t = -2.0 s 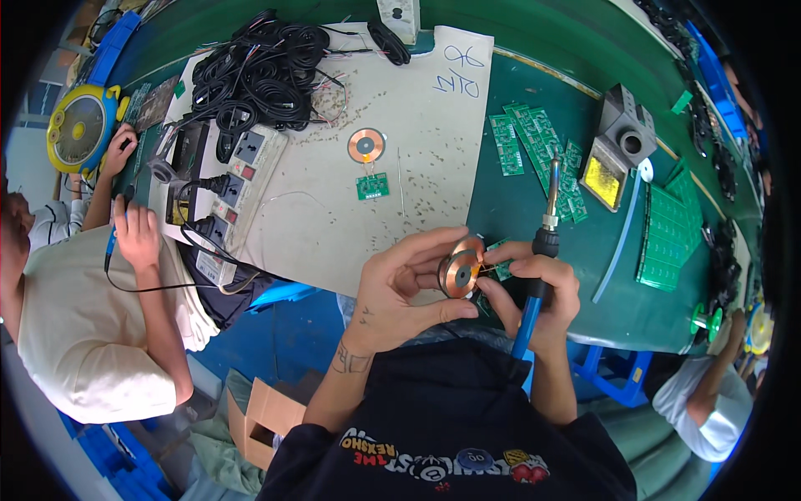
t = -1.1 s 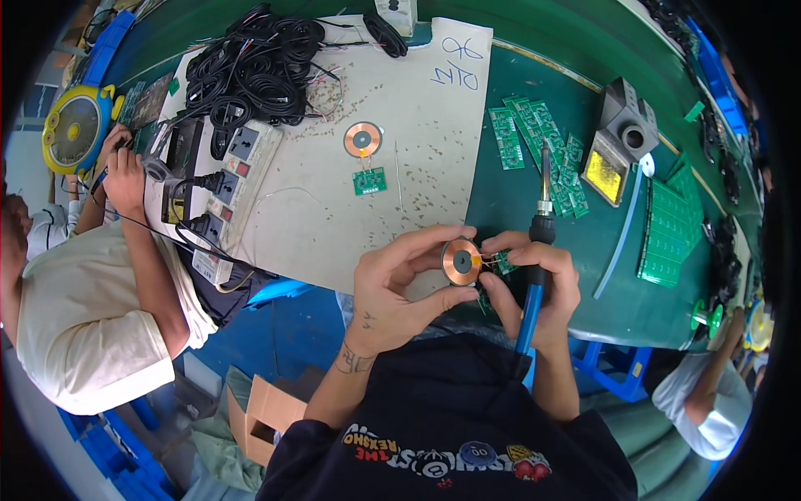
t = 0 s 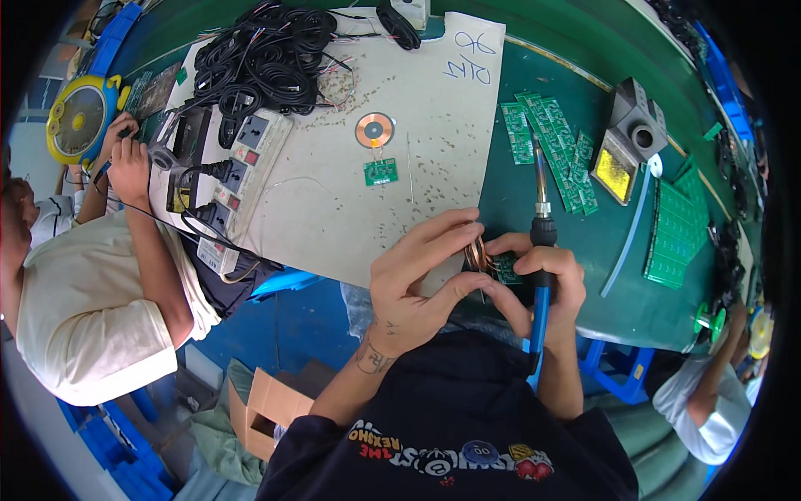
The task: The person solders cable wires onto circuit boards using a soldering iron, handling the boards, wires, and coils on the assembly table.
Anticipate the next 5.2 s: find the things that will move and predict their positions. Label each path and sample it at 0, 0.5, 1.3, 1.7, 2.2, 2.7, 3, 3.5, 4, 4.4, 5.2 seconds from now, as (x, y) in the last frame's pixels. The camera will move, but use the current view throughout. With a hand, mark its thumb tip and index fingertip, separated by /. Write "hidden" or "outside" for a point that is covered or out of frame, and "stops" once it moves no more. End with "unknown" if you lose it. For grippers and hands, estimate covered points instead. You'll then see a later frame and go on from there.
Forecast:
blue-handled soldering iron: (543, 240) (547, 237) (533, 237) (539, 229) (537, 226) (534, 226) (579, 214) (574, 279) (610, 266) (627, 292) (661, 240)
bunch of copper coils with small circuit boards: (481, 256) (484, 250) (477, 249) (358, 138) (377, 129) stops
coiled black cable: hidden hidden hidden hidden (300, 79) (321, 26) (363, 121) (431, 240) (460, 231) (429, 230) (416, 314)
medium green circuit board strip: hidden hidden hidden hidden hidden hidden (555, 146) (542, 230) (556, 237) (573, 254) (604, 260)
long green circuit board strip with components: (569, 152) (569, 152) (569, 152) (569, 152) (569, 152) (569, 152) (569, 145) (573, 207) stops
long plain green circuit board strip: (551, 150) (551, 150) (551, 150) (551, 150) (551, 150) (551, 150) (542, 143) (553, 202) (544, 217) (554, 239) (561, 225)
left hand: (482, 281)/(475, 223) (488, 276)/(484, 232) (481, 274)/(480, 233) (344, 137)/(341, 105) (321, 85)/(310, 53) (319, 47)/(307, 27) (336, 128)/(348, 84) (425, 266)/(431, 213) (439, 264)/(465, 229) (504, 277)/(513, 263) (423, 328)/(420, 317)
right hand: (480, 293)/(515, 267) (476, 298)/(523, 264) (473, 303)/(510, 265) (483, 289)/(508, 252) (486, 286)/(505, 252) (494, 271)/(507, 247) (532, 230)/(553, 213) (532, 292)/(545, 279) (557, 281)/(582, 270) (569, 296)/(598, 298) (574, 266)/(631, 246)

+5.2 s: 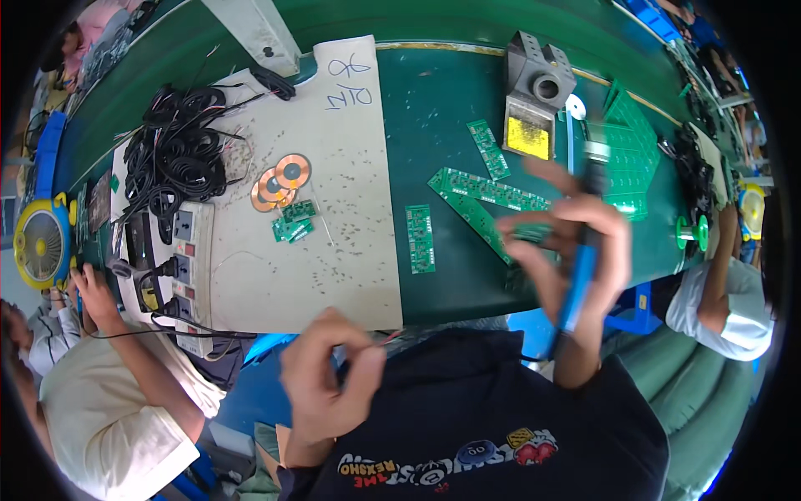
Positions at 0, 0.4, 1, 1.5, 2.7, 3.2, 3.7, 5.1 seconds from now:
blue-handled soldering iron: (592, 190) (521, 209) (499, 258) (492, 269) (504, 277) (490, 290) (502, 271) (514, 300)
coiled black cable: (363, 347) (447, 273) (426, 323) (436, 333) (427, 333) (435, 336) (432, 323) (438, 314)
short green circuit board strip: (421, 239) (414, 197) (412, 203) stops
medium green circuit board strip: (532, 235) (457, 246) (450, 249) stops
left hand: (375, 356)/(365, 350) (433, 287)/(435, 281) (433, 330)/(431, 324) (445, 337)/(442, 333) (439, 338)/(437, 329) (447, 341)/(443, 328) (441, 332)/(439, 319) (443, 323)/(439, 306)
right hand: (508, 249)/(557, 211) (468, 252)/(487, 234) (461, 317)/(485, 302) (451, 330)/(483, 313) (457, 330)/(484, 318) (453, 351)/(476, 333) (460, 326)/(484, 316) (461, 325)/(476, 335)

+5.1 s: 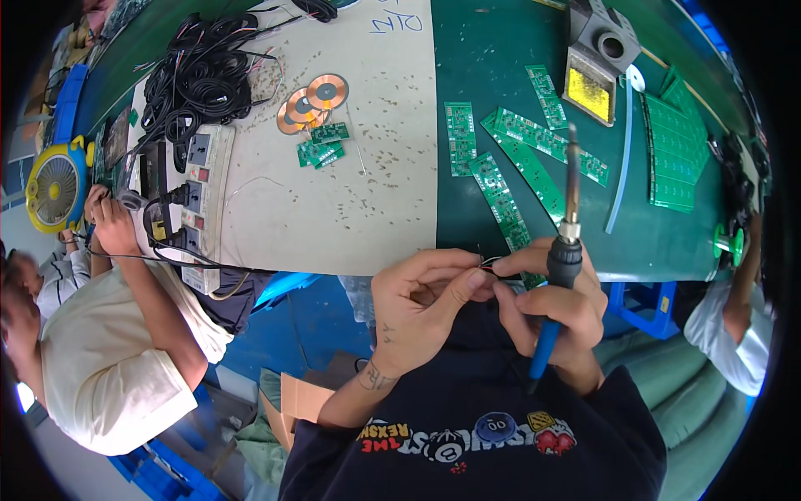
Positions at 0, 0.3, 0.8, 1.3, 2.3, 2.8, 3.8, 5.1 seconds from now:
blue-handled soldering iron: (564, 263) (561, 273) (551, 279) (539, 242) (490, 215) (455, 211) (525, 226) (539, 201)
coiled black cable: (477, 268) (476, 267) (464, 269) (451, 282) (353, 275) (347, 270) (458, 262) (443, 241)
short green circuit board strip: (461, 139) (461, 139) (461, 139) (461, 139) (461, 139) (461, 139) (461, 139) (473, 191)
medium green circuit board strip: (502, 203) (502, 203) (502, 203) (502, 203) (502, 203) (502, 203) (502, 203) (514, 176)
left hand: (480, 280)/(477, 260) (474, 276)/(471, 253) (470, 285)/(469, 271) (460, 288)/(457, 284) (371, 265)/(365, 263) (362, 261)/(355, 259) (464, 269)/(463, 264) (445, 251)/(444, 244)
right hand: (501, 285)/(520, 297) (496, 282)/(518, 300) (487, 287)/(511, 305) (480, 289)/(509, 291) (485, 243)/(472, 204) (457, 237)/(440, 197) (480, 280)/(502, 264) (494, 248)/(504, 240)

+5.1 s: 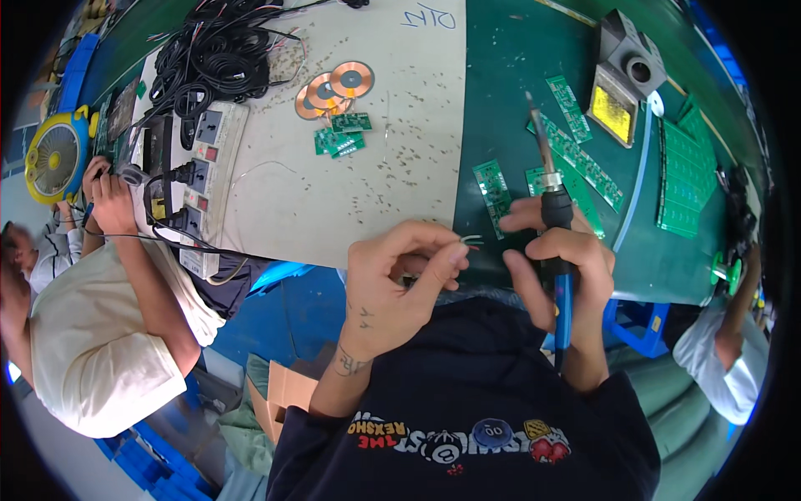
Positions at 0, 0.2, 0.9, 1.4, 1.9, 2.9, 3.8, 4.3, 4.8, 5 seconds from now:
blue-handled soldering iron: (557, 214) (539, 228) (529, 242) (511, 253) (531, 277) (530, 250) (522, 257) (545, 216) (558, 180) (551, 181)
coiled black cable: (457, 244) (469, 266) (474, 308) (469, 294) (469, 272) (468, 289) (462, 292) (377, 326) (419, 321) (405, 320)
medium green circuit board strip: (538, 188) (564, 198) stops
left hand: (458, 255)/(458, 247) (462, 276)/(464, 266) (470, 317)/(476, 302) (467, 304)/(470, 292) (465, 284)/(463, 269) (467, 300)/(468, 286) (464, 299)/(460, 295) (407, 325)/(403, 324) (441, 318)/(438, 322) (434, 318)/(431, 320)
right hand: (507, 256)/(521, 250) (495, 270)/(516, 269) (487, 287)/(527, 287) (495, 295)/(501, 293) (497, 277)/(507, 302) (488, 289)/(513, 289) (481, 294)/(504, 294) (508, 244)/(518, 242) (527, 231)/(539, 214) (517, 232)/(527, 210)

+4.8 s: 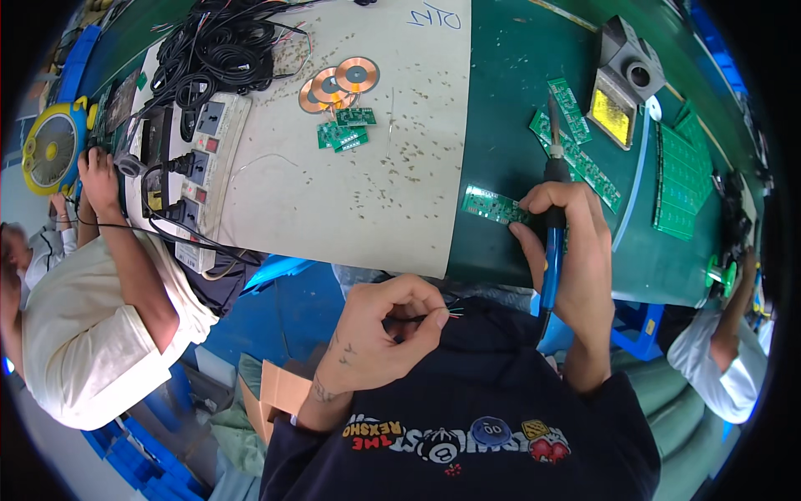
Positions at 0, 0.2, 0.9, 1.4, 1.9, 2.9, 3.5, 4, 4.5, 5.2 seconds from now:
blue-handled soldering iron: (557, 179) (550, 180) (548, 182) (449, 174) (491, 178) (549, 243) (515, 269) (497, 271) stops
coiled black cable: (417, 318) (403, 318) (399, 317) (380, 305) (403, 255) (388, 256) (390, 246) stops
short green circuit board strip: (499, 208) (493, 209) (475, 214) (413, 212) (430, 207) (434, 201) (434, 200) (429, 199) stops
left hand: (439, 316)/(436, 320) (431, 316)/(429, 318) (438, 298)/(433, 297) (400, 282)/(397, 281) (418, 253)/(418, 253) (406, 241)/(402, 234) stops
right hand: (526, 230)/(539, 212) (516, 231)/(526, 208) (488, 236)/(513, 222) (450, 218)/(450, 209) (460, 235)/(466, 222) (523, 296)/(525, 266) (507, 302)/(502, 271) (493, 295)/(489, 270) (490, 298)/(483, 274) (490, 302)/(486, 268)

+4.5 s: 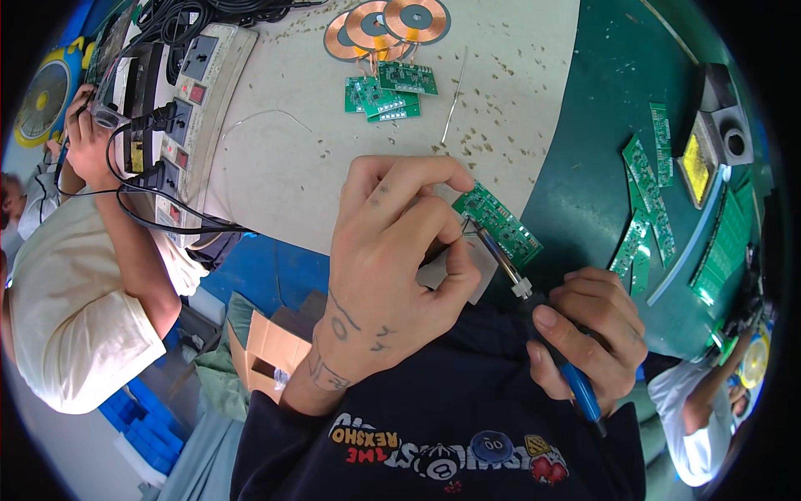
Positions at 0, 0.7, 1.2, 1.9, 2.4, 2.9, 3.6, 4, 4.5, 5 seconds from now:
blue-handled soldering iron: (537, 313) (539, 309) (540, 310) (524, 318) (571, 326) (554, 241) (552, 227) (539, 224) (574, 223) (573, 225)
coiled black cable: (433, 257) (430, 253) (434, 252) (438, 249) (438, 247) (434, 256) (397, 272) (370, 311) (322, 147) (328, 161)
short green circuit board strip: (497, 227) (496, 227) (499, 227) (501, 227) (500, 227) (496, 221) (495, 218) (492, 217) (519, 225) (518, 225)
medium green circuit board strip: (628, 245) (628, 245) (628, 245) (628, 245) (628, 245) (647, 276) stops
left hand: (446, 254)/(449, 252) (441, 254)/(443, 256) (445, 254)/(448, 255) (450, 252)/(453, 254) (447, 246)/(450, 250) (447, 249)/(452, 252) (403, 285)/(398, 275) (378, 317)/(377, 296) (437, 230)/(456, 208) (470, 243)/(484, 241)
right hand: (525, 339)/(527, 314) (526, 346)/(533, 310) (527, 343)/(535, 314) (516, 331)/(519, 322) (551, 358)/(564, 342) (512, 269)/(507, 251) (515, 264)/(506, 241) (516, 265)/(505, 245) (536, 259)/(535, 236) (531, 261)/(533, 238)

